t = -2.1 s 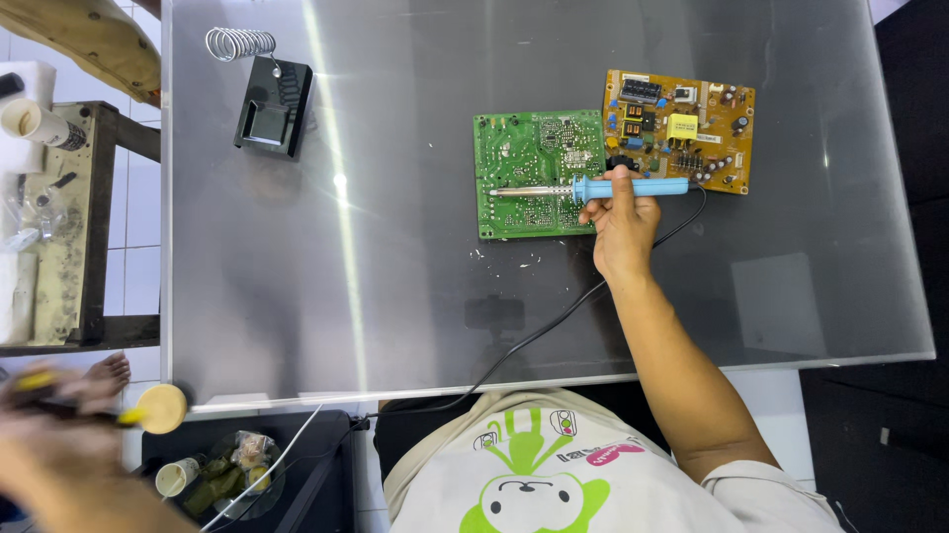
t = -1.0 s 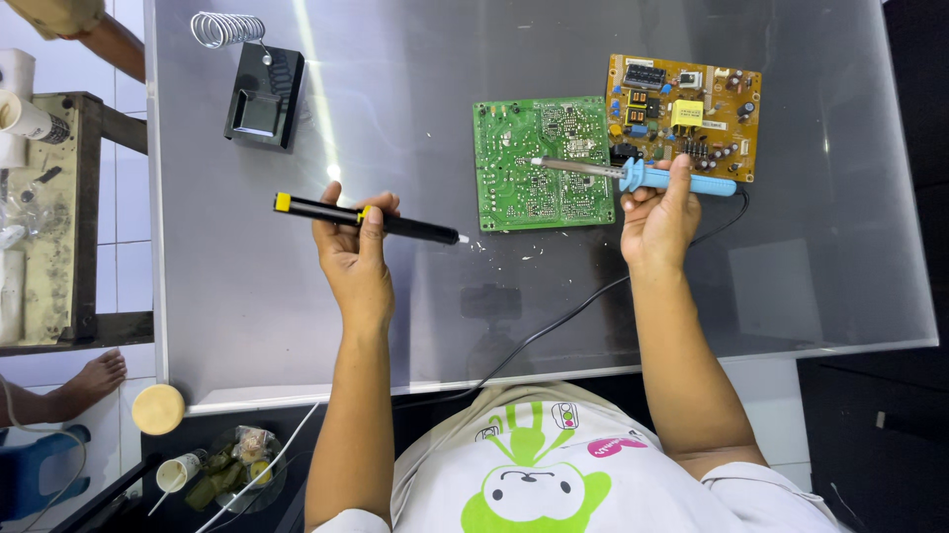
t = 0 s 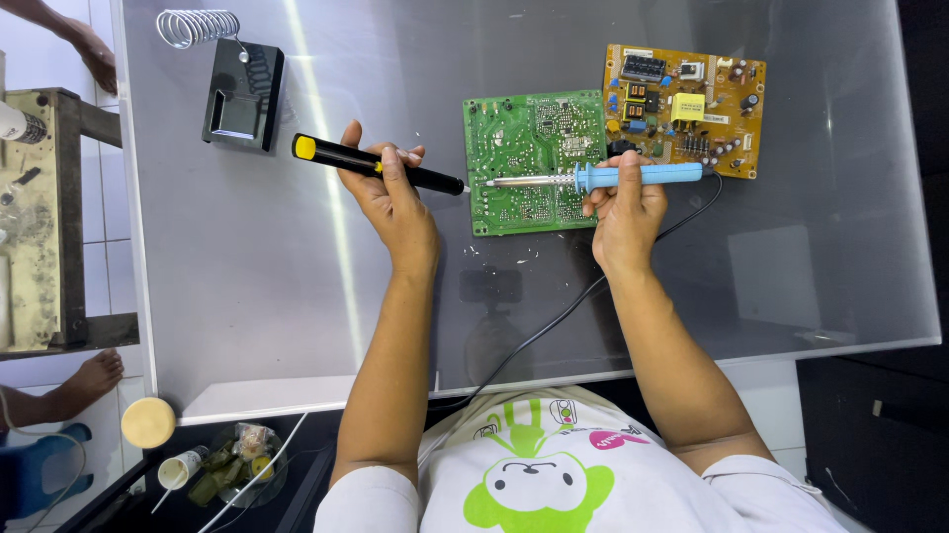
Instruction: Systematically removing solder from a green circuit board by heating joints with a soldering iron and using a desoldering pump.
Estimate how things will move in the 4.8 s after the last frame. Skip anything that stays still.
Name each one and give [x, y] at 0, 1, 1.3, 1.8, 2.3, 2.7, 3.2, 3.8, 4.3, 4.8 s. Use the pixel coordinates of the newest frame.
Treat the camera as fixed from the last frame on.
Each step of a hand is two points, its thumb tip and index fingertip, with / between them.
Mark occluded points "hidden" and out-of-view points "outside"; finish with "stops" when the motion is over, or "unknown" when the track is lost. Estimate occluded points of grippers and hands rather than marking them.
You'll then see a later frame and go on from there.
blue soldering iron: [595, 178] [597, 177] [597, 178] [594, 174] [584, 169] [598, 164] [591, 167] [577, 150] [565, 161] [548, 162]
black and yellow desoldering pump: [380, 167] [377, 182] [380, 183] [381, 186] [370, 185] [377, 182] [380, 183] [380, 182] [373, 192] [373, 197]
left hand: [387, 154]/[352, 130] [368, 167]/[342, 155] [377, 168]/[346, 154] [384, 172]/[349, 157] [369, 174]/[335, 156] [382, 170]/[348, 152] [389, 169]/[353, 150] [388, 171]/[352, 152] [379, 180]/[343, 162] [379, 185]/[343, 166]
right hand: [633, 156]/[613, 163] [635, 156]/[617, 162] [634, 157]/[617, 162] [619, 153]/[609, 160] [596, 147]/[595, 157] [618, 144]/[608, 153] [606, 146]/[600, 155] [578, 133]/[579, 140] [557, 147]/[561, 149] [531, 156]/[537, 154]

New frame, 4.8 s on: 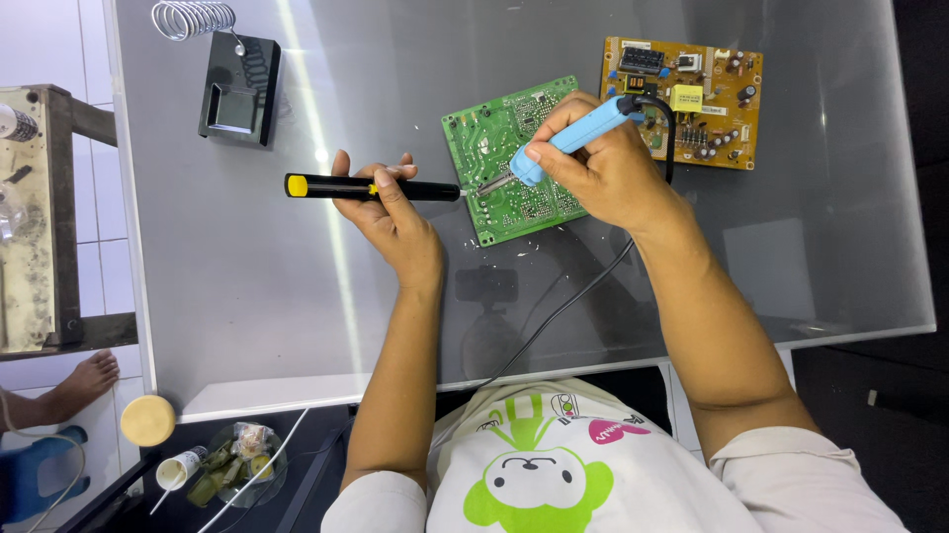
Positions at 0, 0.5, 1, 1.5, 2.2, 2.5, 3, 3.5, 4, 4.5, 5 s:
blue soldering iron: [549, 152] [544, 156] [545, 158] [549, 163] [564, 149] [566, 147] [570, 152] [570, 159] [573, 167] [583, 164] [660, 175]
black and yellow desoldering pump: [374, 190] [372, 192] [376, 192] [378, 195] [446, 116] [410, 159] [434, 221] [383, 169] [382, 163] [397, 165] [367, 190]
left hand: [379, 178]/[343, 159] [375, 181]/[341, 163] [384, 180]/[343, 163] [387, 183]/[345, 164] [471, 107]/[472, 83] [440, 148]/[434, 132] [464, 225]/[451, 207] [396, 162]/[375, 134] [396, 152]/[358, 130] [413, 156]/[380, 130] [290, 217]/[378, 171]
right hand: [532, 147]/[537, 145] [527, 153]/[535, 148] [529, 158]/[533, 155] [534, 165]/[536, 161] [559, 144]/[561, 139] [559, 143]/[563, 136] [560, 147]/[564, 142] [562, 149]/[567, 144] [566, 161]/[569, 154] [580, 154]/[580, 150] [677, 173]/[684, 163]

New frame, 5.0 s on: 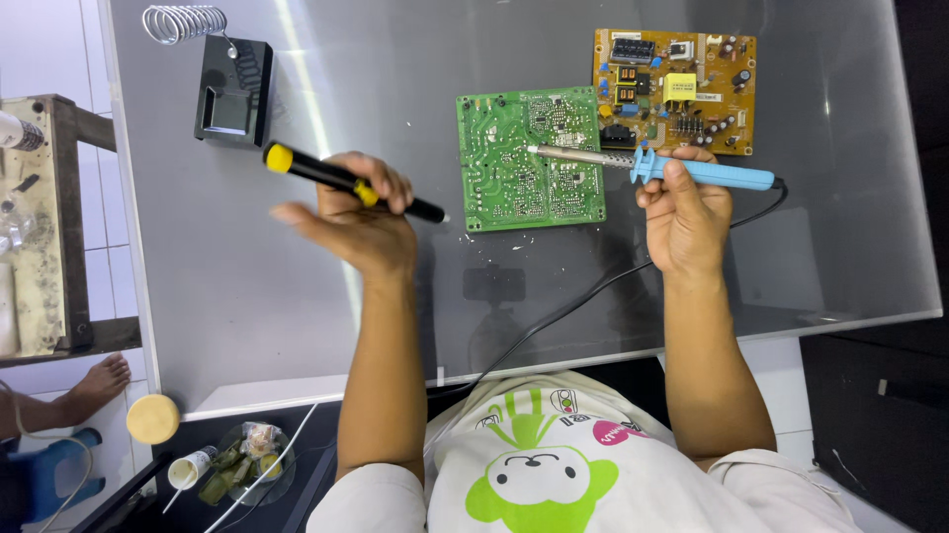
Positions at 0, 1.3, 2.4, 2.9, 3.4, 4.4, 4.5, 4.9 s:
blue soldering iron: [654, 166] [591, 179] [584, 178] [571, 164] [569, 163] [625, 152] [630, 157] [612, 177]
black and yellow desoldering pump: [359, 187] [389, 189] [409, 205] [411, 206] [376, 199] [422, 167] [420, 163] [348, 200]
left hand: [282, 215]/[369, 168] [395, 173]/[382, 163] [423, 187]/[414, 175] [437, 188]/[413, 175] [395, 182]/[343, 161] [446, 158]/[414, 124] [444, 151]/[415, 119] [261, 196]/[355, 210]
right hand: [671, 163]/[678, 153] [601, 171]/[607, 163] [585, 169]/[592, 164] [564, 161]/[571, 155] [561, 162]/[568, 154] [642, 144]/[645, 139] [647, 148]/[648, 143] [626, 169]/[629, 163]

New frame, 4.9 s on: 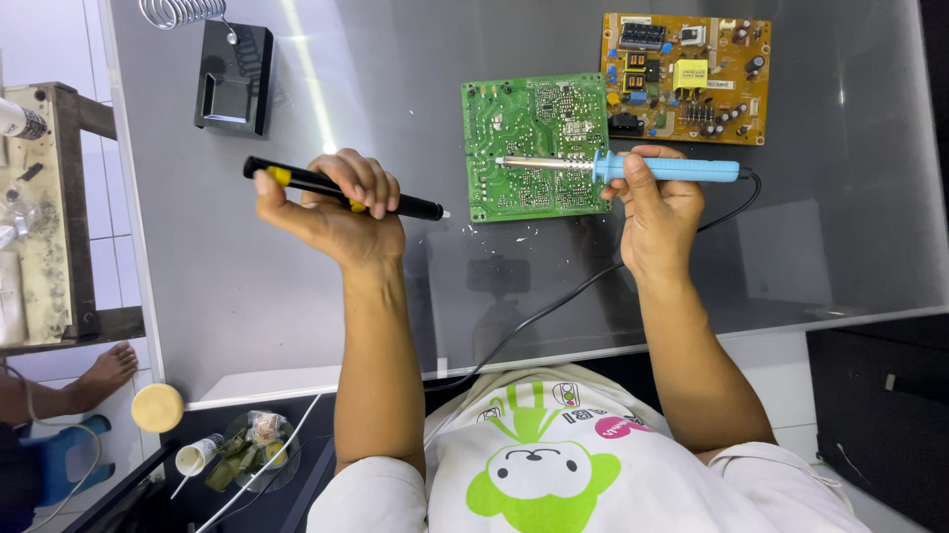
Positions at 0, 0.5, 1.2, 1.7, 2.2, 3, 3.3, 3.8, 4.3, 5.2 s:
blue soldering iron: [617, 166] [608, 168] [591, 169] [589, 168] [588, 166] [578, 158] [578, 159] [577, 162] [581, 163] [589, 163]
black and yellow desoldering pump: [346, 190] [351, 176] [398, 182] [398, 183] [399, 182] [412, 187] [412, 185] [396, 185] [385, 172] [392, 167]
left hand: [256, 185]/[353, 200] [301, 165]/[322, 151] [413, 166]/[400, 159] [413, 166]/[400, 158] [415, 167]/[403, 159] [432, 171]/[421, 161] [437, 169]/[422, 156] [420, 168]/[389, 155] [407, 155]/[370, 141] [413, 151]/[378, 137]
right hand: [631, 158]/[635, 151] [613, 160]/[623, 152] [590, 160]/[602, 154] [588, 160]/[600, 153] [588, 159]/[599, 152] [571, 154]/[581, 148] [568, 152]/[579, 143] [568, 159]/[577, 148] [573, 162]/[581, 152] [583, 162]/[592, 153]

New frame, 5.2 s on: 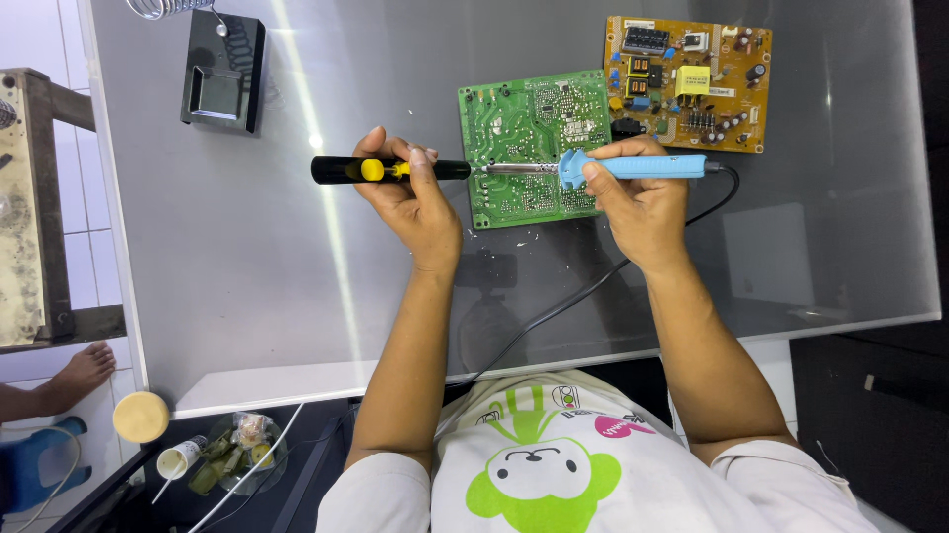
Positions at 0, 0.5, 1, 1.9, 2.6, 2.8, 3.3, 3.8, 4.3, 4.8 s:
blue soldering iron: [593, 169] [649, 155] [634, 173] [598, 173] [596, 176] [594, 174] [586, 169] stops
black and yellow desoldering pump: [393, 170] [418, 158] [339, 197] [386, 175] [407, 182] [408, 183] [410, 182] [381, 164] [393, 154] [400, 151]
left hand: [414, 153]/[379, 138] [443, 142]/[417, 116] [273, 183]/[333, 187] [399, 158]/[369, 148] [424, 166]/[398, 151] [427, 166]/[400, 151] [430, 164]/[403, 147] [407, 145]/[368, 128] [419, 133]/[378, 118] [424, 132]/[386, 114]
right hand: [587, 167]/[597, 158] [668, 153]/[673, 142] [647, 169]/[653, 159] [602, 165]/[613, 157] [599, 170]/[608, 162] [597, 168]/[606, 163] [579, 163]/[591, 156] [582, 167]/[591, 156] stops

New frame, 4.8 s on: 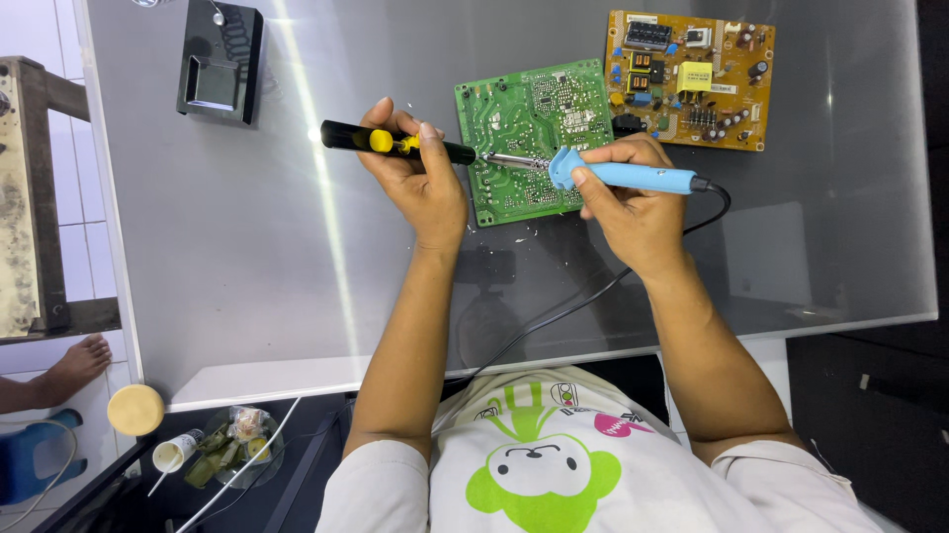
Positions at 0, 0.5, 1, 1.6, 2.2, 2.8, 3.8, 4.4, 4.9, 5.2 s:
blue soldering iron: [586, 170] [680, 160] [658, 174] [612, 164] [602, 158] [599, 157] [588, 137] [588, 144] [591, 159] [592, 164]
black and yellow desoldering pump: [399, 145] [407, 140] [341, 171] [376, 151] [423, 186] [420, 182] [384, 158] [390, 141] stops
left hand: [424, 126]/[385, 107] [436, 133]/[407, 102] [301, 143]/[300, 119] [381, 133]/[342, 117] [447, 170]/[411, 141] [444, 167]/[408, 139] [411, 140]/[360, 115] [415, 122]/[365, 98] stops
right hand: [580, 170]/[591, 156] [704, 159]/[707, 154] [676, 170]/[682, 162] [625, 159]/[633, 150] [616, 146]/[621, 141] [613, 147]/[617, 144] [582, 130]/[591, 121] [581, 141]/[589, 130] [589, 155]/[597, 147] [589, 161]/[599, 154]

